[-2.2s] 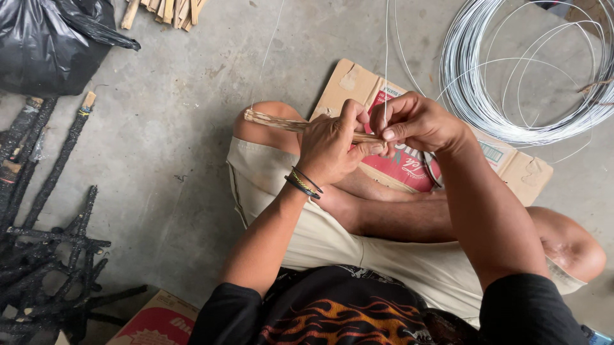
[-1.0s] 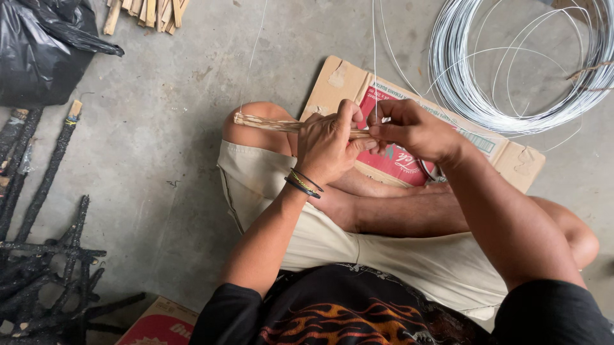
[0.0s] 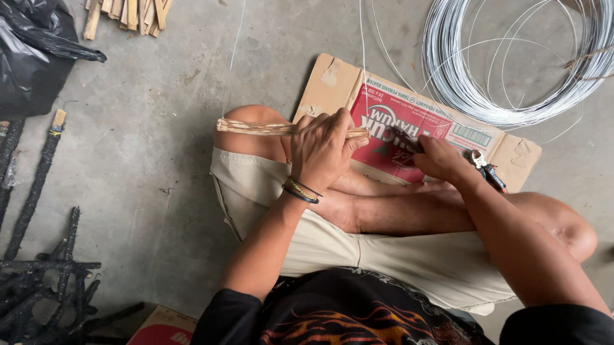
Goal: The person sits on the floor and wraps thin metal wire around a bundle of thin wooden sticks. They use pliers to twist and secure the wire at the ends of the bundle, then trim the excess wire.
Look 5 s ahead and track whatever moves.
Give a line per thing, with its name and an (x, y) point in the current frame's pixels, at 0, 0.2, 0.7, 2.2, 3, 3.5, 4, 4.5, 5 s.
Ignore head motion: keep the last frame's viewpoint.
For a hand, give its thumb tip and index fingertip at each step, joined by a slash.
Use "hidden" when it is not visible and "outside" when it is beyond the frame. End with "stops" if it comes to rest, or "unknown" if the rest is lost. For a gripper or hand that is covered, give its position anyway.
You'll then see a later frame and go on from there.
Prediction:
wooden stick bundle tied with wire: (293, 129) (289, 130) (289, 130) (285, 133) (292, 141) (289, 146) (289, 147) (295, 145) (288, 137)
grey metal pliers: (413, 148) (405, 146) (393, 134) (379, 132) (384, 146) (370, 150) (370, 149) (385, 147) (397, 142)
left hand: (369, 137)/(349, 127) (364, 135)/(345, 124) (365, 138)/(345, 129) (358, 131)/(345, 123) (361, 164)/(336, 144) (349, 174)/(327, 152) (347, 174)/(326, 154) (359, 169)/(333, 153) (367, 151)/(347, 136)
right hand: (414, 157)/(419, 147) (400, 158)/(396, 154) (409, 137)/(392, 119) (406, 143)/(407, 128) (388, 150)/(365, 126) (362, 157)/(345, 141) (378, 146)/(354, 132) (390, 149)/(369, 131) (420, 148)/(409, 133)

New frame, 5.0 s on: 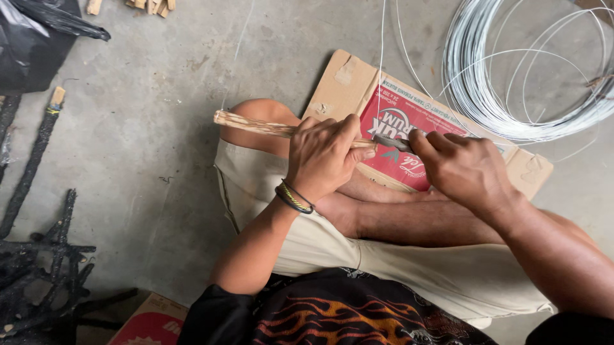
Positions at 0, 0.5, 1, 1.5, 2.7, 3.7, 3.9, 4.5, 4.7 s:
wooden stick bundle tied with wire: (295, 131) (302, 133) (300, 133) (296, 134) (311, 142) stops
grey metal pliers: (407, 146) (418, 136) (413, 139) (406, 143) (403, 152) stops
left hand: (374, 150)/(354, 134) (383, 145)/(365, 129) (383, 143)/(363, 129) (372, 134)/(362, 127) (371, 174)/(345, 151) (376, 172)/(350, 150) (376, 170)/(349, 150) (374, 171)/(346, 151) (372, 170)/(344, 151)
right hand: (428, 151)/(419, 135) (419, 146)/(416, 124) (429, 145)/(418, 120) (420, 149)/(424, 140) (402, 159)/(380, 144) (418, 160)/(389, 142) (411, 163)/(387, 147) (426, 164)/(391, 145) (427, 152)/(399, 134)

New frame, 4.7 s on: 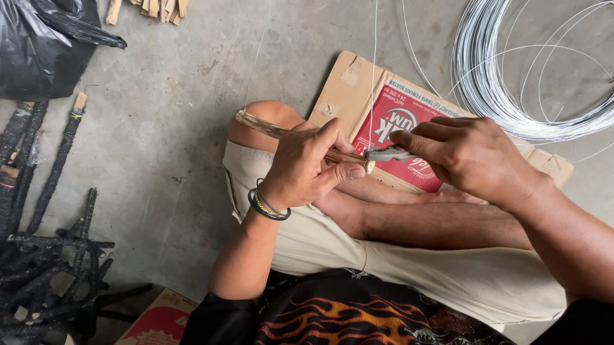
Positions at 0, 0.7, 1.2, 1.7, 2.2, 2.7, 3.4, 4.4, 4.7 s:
grey metal pliers: (403, 153) (406, 155) (414, 147) (411, 156) (411, 151) (418, 150) (409, 156) stops
left hand: (367, 171)/(340, 152) (370, 172)/(343, 153) (375, 172)/(350, 151) (378, 171)/(354, 145) (375, 168)/(351, 147) (381, 169)/(394, 133) (376, 175)/(390, 134) (373, 172)/(386, 135) (376, 171)/(392, 133)
right hand: (427, 153)/(397, 134) (421, 159)/(388, 143) (420, 161)/(402, 143) (431, 155)/(409, 134) (424, 147)/(425, 127) (427, 158)/(413, 143) (422, 161)/(392, 141) (426, 157)/(402, 134) (422, 171)/(390, 143)

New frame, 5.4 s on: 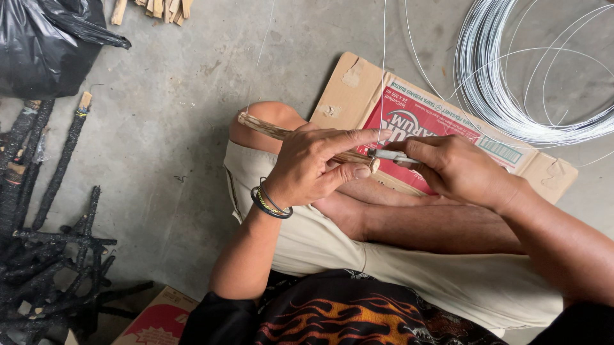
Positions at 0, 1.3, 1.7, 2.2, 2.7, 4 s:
wooden stick bundle tied with wire: (308, 142) (310, 142) (309, 143) (306, 142) (310, 140) (325, 114)
grey metal pliers: (406, 157) (408, 156) (405, 155) (403, 154) (412, 156) (422, 134)
left hand: (372, 171)/(387, 133) (375, 171)/(389, 134) (373, 174)/(387, 136) (372, 173)/(387, 136) (379, 166)/(391, 134) (381, 117)/(390, 111)
right hand: (418, 168)/(393, 149) (422, 165)/(395, 139) (420, 156)/(395, 140) (422, 151)/(404, 138) (427, 166)/(405, 142) (419, 148)/(432, 136)

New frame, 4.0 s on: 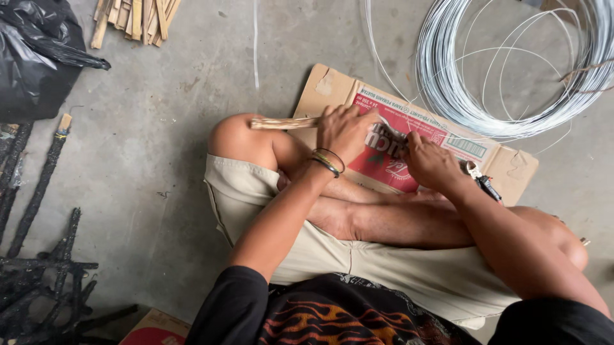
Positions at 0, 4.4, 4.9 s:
wooden stick bundle tied with wire: (313, 122) (334, 78) (334, 78)
left hand: (366, 123)/(374, 117) outside outside

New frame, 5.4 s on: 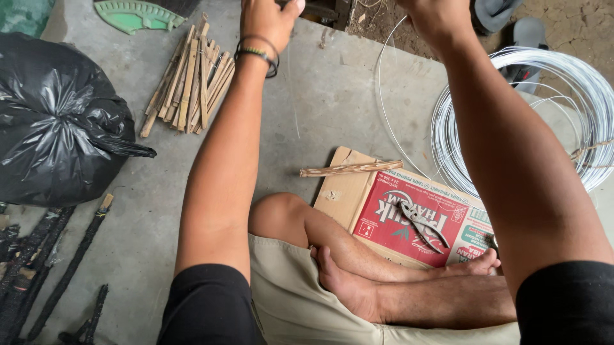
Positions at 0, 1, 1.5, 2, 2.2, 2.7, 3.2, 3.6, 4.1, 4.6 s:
wooden stick bundle tied with wire: (351, 169) (354, 181) (355, 183) (355, 184) (355, 184) (355, 186) (355, 187) (356, 185) (355, 178) (463, 237)
left hand: outside (329, 180)/(327, 176) (329, 181)/(328, 179) (331, 182)/(329, 180) (332, 182)/(329, 181) (332, 183)/(330, 181) (333, 183)/(330, 182) (334, 183)/(331, 181) (333, 174)/(333, 170) (511, 202)/(521, 187)
right hand: outside (431, 283)/(425, 264) (428, 275)/(423, 258) (427, 273)/(424, 257) (427, 273)/(424, 257) (424, 274)/(421, 258) (423, 274)/(421, 258) (422, 275)/(420, 259) outside outside

